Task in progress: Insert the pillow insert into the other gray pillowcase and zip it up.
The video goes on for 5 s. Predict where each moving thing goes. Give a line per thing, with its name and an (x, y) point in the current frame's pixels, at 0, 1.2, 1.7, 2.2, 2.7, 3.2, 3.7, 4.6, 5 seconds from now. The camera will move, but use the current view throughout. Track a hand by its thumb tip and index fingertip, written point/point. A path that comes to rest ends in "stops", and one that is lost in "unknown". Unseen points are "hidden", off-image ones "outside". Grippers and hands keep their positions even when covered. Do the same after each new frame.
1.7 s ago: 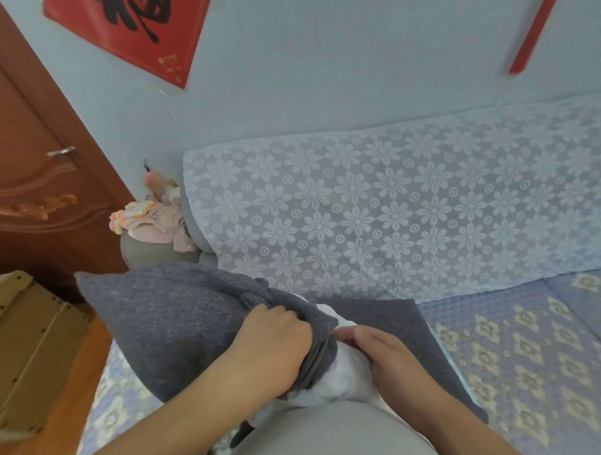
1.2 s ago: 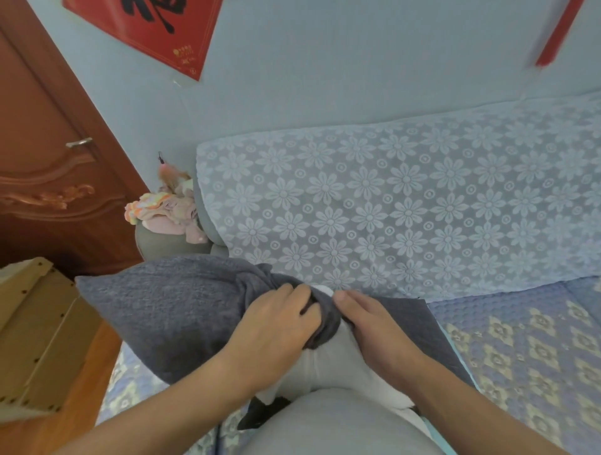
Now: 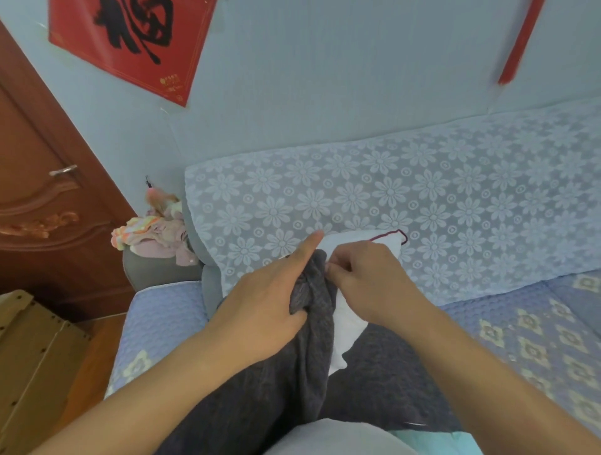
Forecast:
gray pillowcase: (263, 389) (301, 343) (253, 353) (264, 354) (263, 251) (286, 218) (279, 213) (223, 237) (175, 211)
white pillow insert with red piping: (347, 319) (392, 281) (335, 365) (351, 361) (369, 288) (337, 294) (325, 305) (276, 277) (268, 232)
left hand: (305, 301)/(320, 224) (300, 298)/(307, 272) (261, 295)/(261, 266) (260, 300)/(263, 279) (255, 146)/(256, 102) (322, 249)/(315, 241) (311, 252)/(314, 254) (278, 199)/(270, 189) (240, 162)/(236, 170)
right hand: (324, 263)/(336, 282) (370, 220)/(372, 236) (343, 307)/(343, 295) (364, 275)/(360, 279) (396, 191)/(413, 209) (357, 236)/(352, 242) (334, 227)/(326, 224) (274, 255)/(286, 230) (269, 183)/(265, 168)

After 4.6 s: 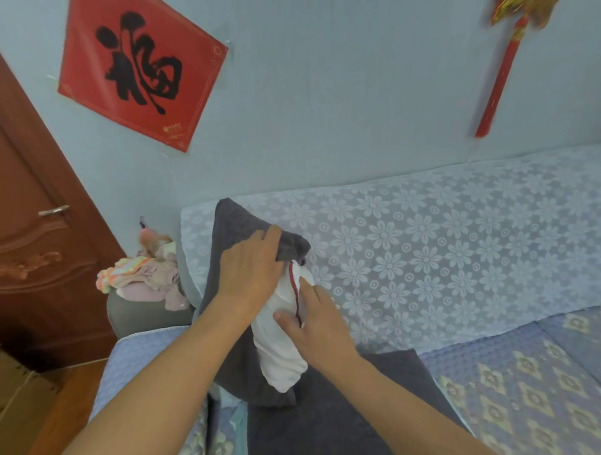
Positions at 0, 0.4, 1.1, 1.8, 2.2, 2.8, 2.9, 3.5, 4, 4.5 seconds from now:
gray pillowcase: (225, 291) (182, 271) (408, 397) outside outside outside outside outside outside (367, 433)
white pillow insert with red piping: (280, 333) (274, 289) (339, 358) (382, 409) (382, 430) (366, 413) (360, 415) (375, 397) (338, 420) (364, 352)
left hand: (281, 251)/(274, 241) (248, 220)/(244, 228) (236, 415)/(235, 409) (226, 415)/(215, 450) (255, 398)/(256, 401) (229, 364)/(240, 359) (203, 386)/(216, 374) (233, 404)/(221, 432) (227, 417)/(229, 398) (256, 295)/(254, 307)
right hand: (278, 310)/(289, 282) (275, 239)/(272, 224) (287, 427)/(278, 372) (315, 442)/(305, 404) outside/(292, 417) (243, 442)/(230, 414) (253, 440)/(234, 404) (257, 441)/(247, 425) (435, 375)/(418, 337) (482, 279)/(476, 286)

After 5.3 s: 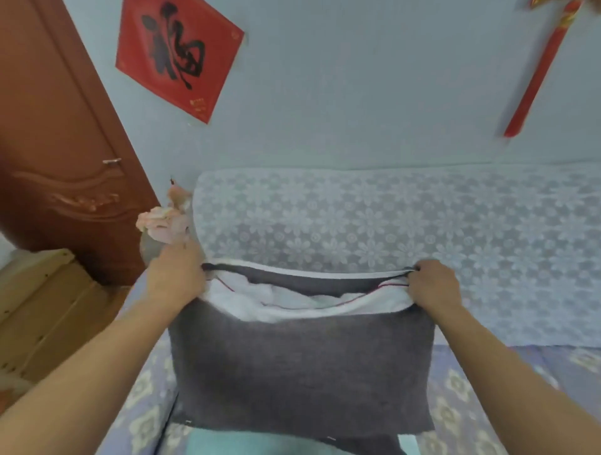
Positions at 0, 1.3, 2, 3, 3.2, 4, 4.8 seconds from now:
gray pillowcase: (305, 361) (317, 423) (314, 287) (318, 336) (299, 341) (300, 334) (285, 340)
white pillow insert with red piping: (305, 300) (302, 360) (300, 207) (312, 309) (299, 312) (314, 322) (296, 317)
left hand: (199, 264)/(192, 251) (308, 416)/(305, 413) (176, 209)/(177, 223) (242, 313)/(243, 303) (235, 313)/(243, 290) (234, 312)/(234, 309) (231, 299)/(241, 297)
right hand: (418, 275)/(415, 285) (367, 397)/(369, 396) (432, 224)/(436, 248) (402, 320)/(397, 314) (309, 335)/(305, 306) (250, 341)/(253, 308) (228, 349)/(230, 313)

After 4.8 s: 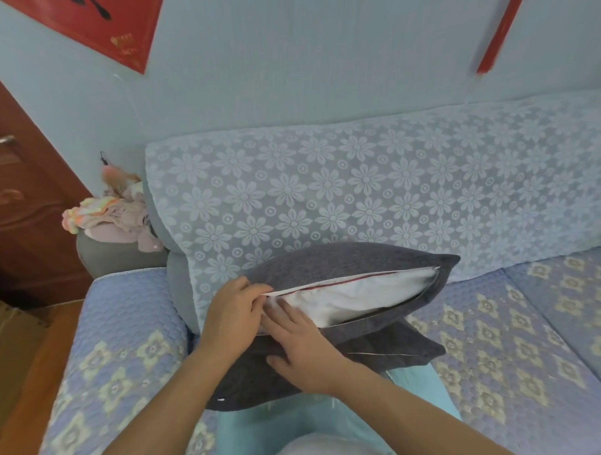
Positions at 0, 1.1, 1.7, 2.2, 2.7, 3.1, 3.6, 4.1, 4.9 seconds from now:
gray pillowcase: (338, 326) (324, 273) (315, 303) (322, 315) (317, 317) (319, 318) (319, 325) (316, 311) (337, 291)
white pillow insert with red piping: (343, 298) (302, 304) (306, 279) (296, 294) (291, 295) (288, 295) (290, 303) (288, 294) (270, 292)
left hand: (257, 296)/(269, 290) (389, 312)/(390, 279) (402, 283)/(417, 275) (404, 264)/(404, 266) (393, 288)/(393, 264) (411, 273)/(416, 270) (393, 269)/(400, 278) (391, 276)/(398, 277) (331, 279)/(335, 280)
right hand: (272, 355)/(261, 313) (460, 264)/(448, 255) (408, 265)/(399, 253) (420, 275)/(414, 267) (422, 271)/(421, 268) (420, 272)/(418, 269) (415, 275)/(411, 272) (420, 268)/(419, 265) (446, 258)/(440, 257)

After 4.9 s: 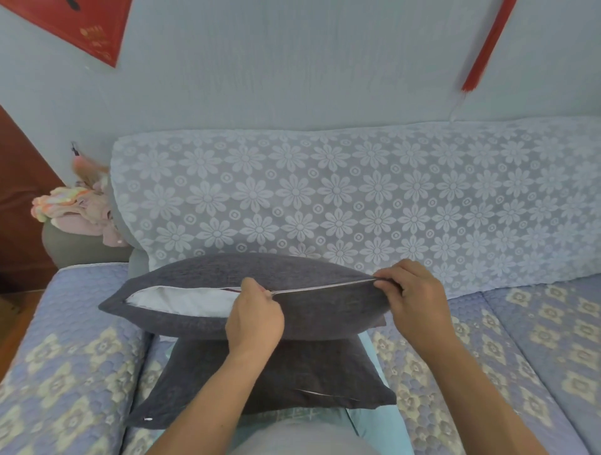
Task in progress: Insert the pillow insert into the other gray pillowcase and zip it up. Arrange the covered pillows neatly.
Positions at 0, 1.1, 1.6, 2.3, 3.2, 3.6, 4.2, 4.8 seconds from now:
gray pillowcase: (263, 305) (279, 309) (292, 297) (325, 277) (490, 351) (471, 375) (464, 362) (465, 363)
left hand: (261, 292)/(265, 293) (251, 300)/(251, 294) (148, 274)/(151, 273) (209, 241)/(211, 239) (480, 367)/(458, 358) (464, 386)/(441, 378) (455, 357)/(440, 342) (435, 350)/(418, 350)
right hand: (382, 280)/(375, 278) (279, 299)/(283, 300) (321, 272)/(325, 276) (429, 228)/(432, 246) (526, 364)/(521, 349) (498, 384)/(499, 368) (486, 350)/(486, 346) (500, 325)/(497, 317)

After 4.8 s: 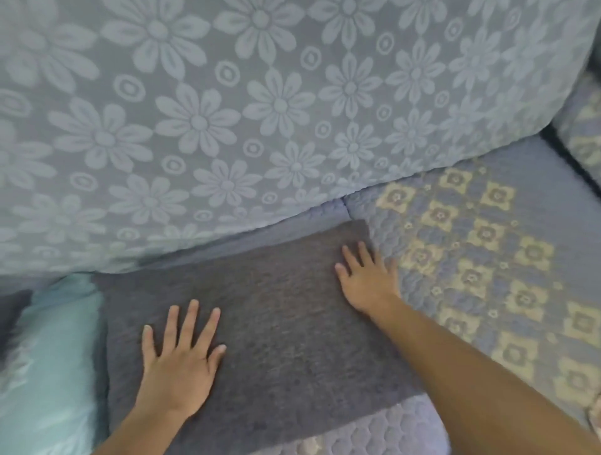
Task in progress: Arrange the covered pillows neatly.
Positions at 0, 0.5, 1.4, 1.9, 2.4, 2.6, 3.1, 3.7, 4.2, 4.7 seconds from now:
gray pillowcase: (263, 342) (270, 337) (256, 345) (253, 343) (242, 332) (240, 338) (245, 343) (244, 350) (246, 348) (239, 341)
left hand: (206, 333)/(201, 326) (229, 301)/(206, 287) (236, 359)/(238, 322) (310, 424)/(321, 341) (288, 397)/(302, 335) (307, 401)/(319, 376) (363, 405)/(348, 401) (344, 380)/(352, 383) (343, 431)/(322, 445) (252, 436)/outside
right hand: (336, 263)/(343, 243) (345, 266)/(353, 244) (416, 416)/(407, 407) (395, 391)/(383, 403) (324, 402)/(315, 405) (348, 395)/(342, 404) (386, 408)/(372, 410) (357, 428)/(367, 448) (384, 366)/(373, 378) (380, 361)/(371, 374)

